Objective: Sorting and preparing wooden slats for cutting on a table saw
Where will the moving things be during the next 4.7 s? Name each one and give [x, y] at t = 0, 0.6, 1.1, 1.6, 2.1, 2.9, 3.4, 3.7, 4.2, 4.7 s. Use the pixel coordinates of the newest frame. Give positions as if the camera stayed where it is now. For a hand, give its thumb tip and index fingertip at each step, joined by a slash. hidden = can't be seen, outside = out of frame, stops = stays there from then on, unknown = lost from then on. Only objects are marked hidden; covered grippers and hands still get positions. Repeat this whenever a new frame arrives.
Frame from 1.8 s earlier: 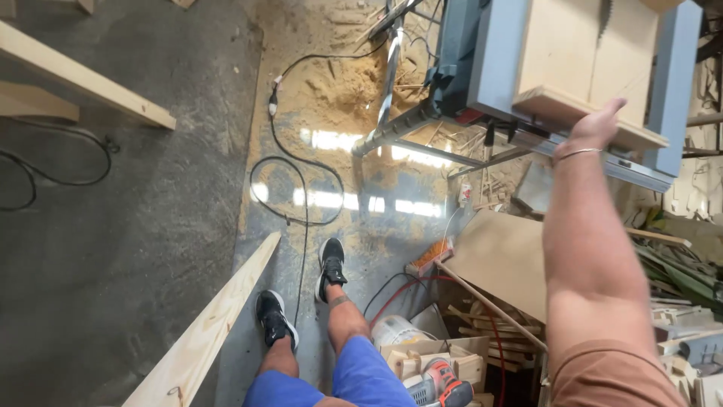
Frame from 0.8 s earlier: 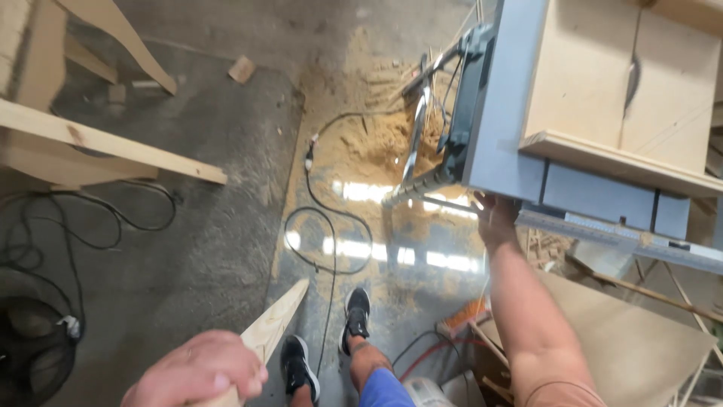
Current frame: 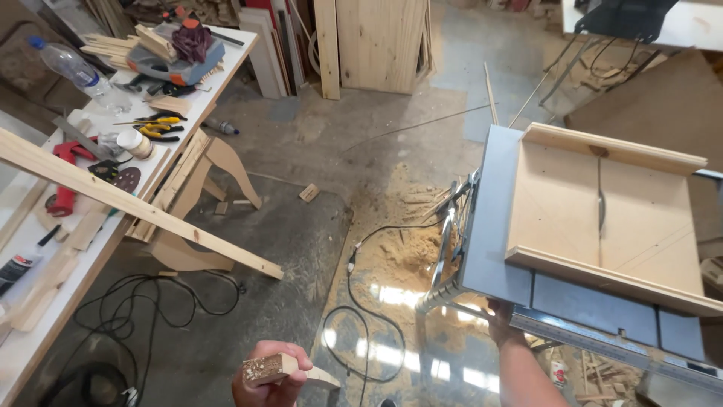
plywood crosscut sled: [604, 215] [604, 215] [604, 215] [604, 215] [604, 215] [604, 215] [604, 215] [603, 201] [599, 203] [596, 193]
long pine slat: [296, 369] [332, 398] outside [458, 288] [418, 211] [435, 207] [447, 206] [448, 207] [447, 207] [453, 194]
left hand: [302, 362]/[303, 364] outside/[344, 392] outside/[480, 389] [526, 321]/[508, 288] [468, 221]/[442, 216] [468, 220]/[447, 213] [554, 279]/[573, 258] [556, 276]/[574, 258] [555, 277]/[573, 257] [557, 262]/[574, 243]
right hand: [490, 303]/[501, 294] outside/[354, 405] outside outside [653, 270]/[645, 272] [601, 266]/[598, 273] [610, 261]/[607, 268] [621, 269]/[617, 276] [617, 282]/[611, 277] [642, 281]/[644, 277]

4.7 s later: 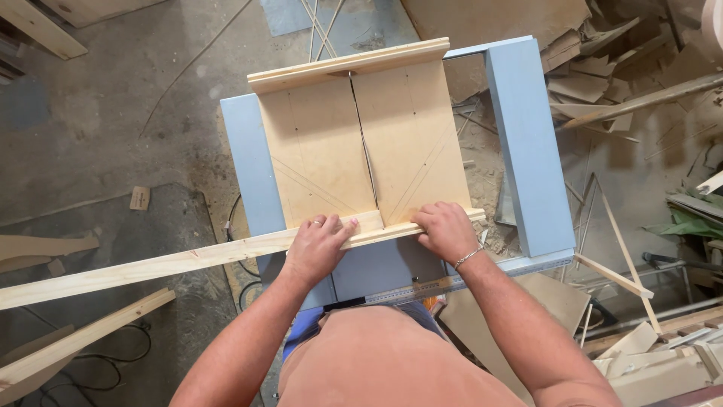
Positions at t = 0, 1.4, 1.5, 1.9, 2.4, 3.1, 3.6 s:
plywood crosscut sled: [364, 145] [362, 120] [361, 118] [357, 96] [359, 112] [378, 152] [390, 148]
long pine slat: [194, 259] [188, 231] [186, 229] [178, 208] [176, 226] [160, 266] [71, 272]
left hand: [346, 250]/[352, 226] [342, 224]/[348, 198] [342, 221]/[348, 195] [340, 200]/[344, 174] [343, 217]/[348, 193] [251, 245]/[210, 240] outside/[30, 293]
right hand: [420, 233]/[421, 228] [416, 205]/[418, 199] [415, 201]/[418, 196] [410, 181]/[415, 175] [411, 199]/[419, 194] [373, 251]/[374, 236] [392, 249]/[391, 233]

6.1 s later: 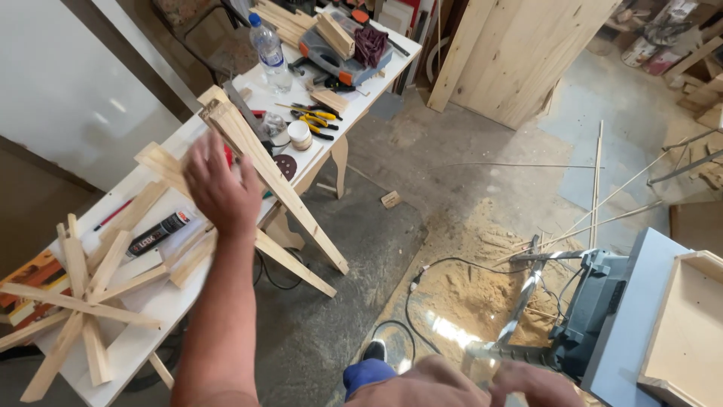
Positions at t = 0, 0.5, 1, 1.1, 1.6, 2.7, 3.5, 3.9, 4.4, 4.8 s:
plywood crosscut sled: [695, 333] [695, 333] [695, 333] [695, 333] [695, 333] [695, 333] [695, 333] [695, 333] [715, 342] [722, 331]
long pine slat: [277, 190] [304, 207] outside outside [617, 388] [558, 310] [568, 312] [565, 312] [570, 301] [572, 289]
left hand: [240, 153]/[211, 130] [357, 221]/[333, 204] outside outside outside [675, 363]/[622, 352] [661, 362]/[620, 341] outside [695, 402]/[712, 394] [692, 389]/[712, 379]
right hand: outside/[487, 400] outside outside outside outside outside outside outside outside outside

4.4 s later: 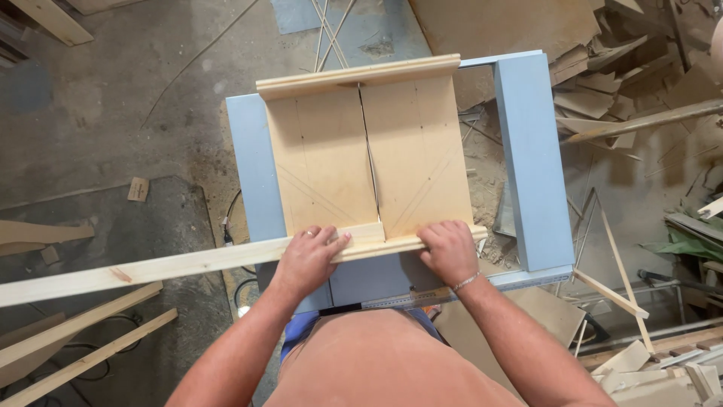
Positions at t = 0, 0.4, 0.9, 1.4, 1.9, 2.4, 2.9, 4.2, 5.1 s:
plywood crosscut sled: [369, 156] [367, 142] [368, 143] [369, 143] [368, 143] [365, 138] [365, 136] [368, 136] [381, 158]
long pine slat: [194, 262] [190, 247] [188, 247] [188, 248] [190, 248] [188, 241] [189, 238] [172, 251] [159, 298]
left hand: [337, 260]/[346, 241] [334, 248]/[343, 225] [334, 249]/[343, 224] [336, 249]/[344, 225] [336, 248]/[342, 225] [335, 242]/[341, 219] [335, 240]/[341, 217] [336, 242]/[345, 222] [225, 281]/[212, 275]
right hand: [420, 248]/[423, 240] [416, 232]/[421, 226] [418, 233]/[421, 226] [415, 232]/[420, 225] [417, 232]/[419, 225] [413, 225]/[418, 219] [414, 223]/[418, 216] [399, 235]/[419, 224] [372, 268]/[380, 236]

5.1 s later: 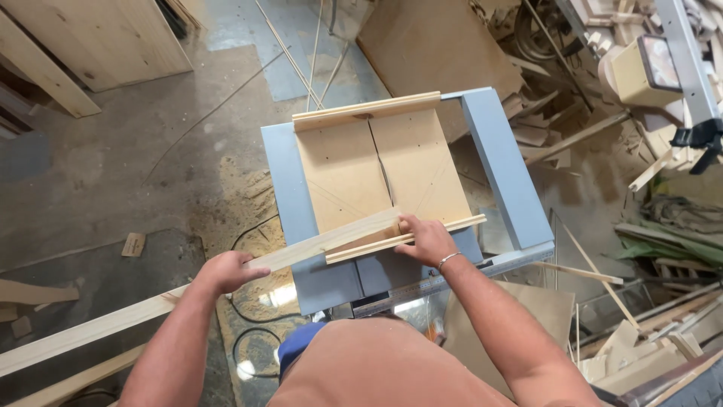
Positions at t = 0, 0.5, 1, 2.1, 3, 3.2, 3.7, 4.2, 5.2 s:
long pine slat: [209, 288] [232, 327] outside outside outside outside outside outside outside
long pine slat: [73, 382] [73, 382] [73, 382] [73, 382] [73, 382] [73, 382] outside outside [239, 349]
left hand: [267, 271]/[251, 272] [291, 301]/[265, 308] outside outside outside outside outside outside [296, 328]/[255, 338]
right hand: [397, 247]/[400, 219] [453, 225]/[443, 204] [476, 328]/[459, 291] [248, 361]/[263, 363] outside outside outside outside [482, 281]/[474, 296]

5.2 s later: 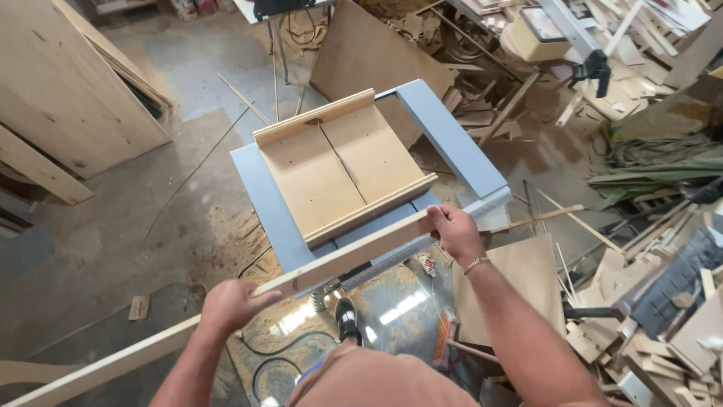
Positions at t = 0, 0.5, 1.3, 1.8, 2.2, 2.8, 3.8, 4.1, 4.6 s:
long pine slat: [232, 311] [223, 284] [221, 309] [224, 308] [215, 306] [218, 308] [211, 291] [212, 286] [211, 292]
left hand: [283, 294]/[249, 309] [264, 229]/[247, 249] [254, 244]/[239, 268] [269, 231]/[251, 234] [353, 225]/[350, 204] [352, 228]/[351, 208] [344, 216]/[343, 196] [344, 201]/[335, 188] [295, 206]/[293, 215]
right hand: [428, 205]/[431, 226] [387, 173]/[390, 175] [370, 193]/[376, 198] [369, 194]/[380, 199] [365, 192]/[379, 197] [409, 201]/[412, 192] [379, 196]/[371, 187] [373, 198]/[362, 189] [373, 198]/[364, 191]

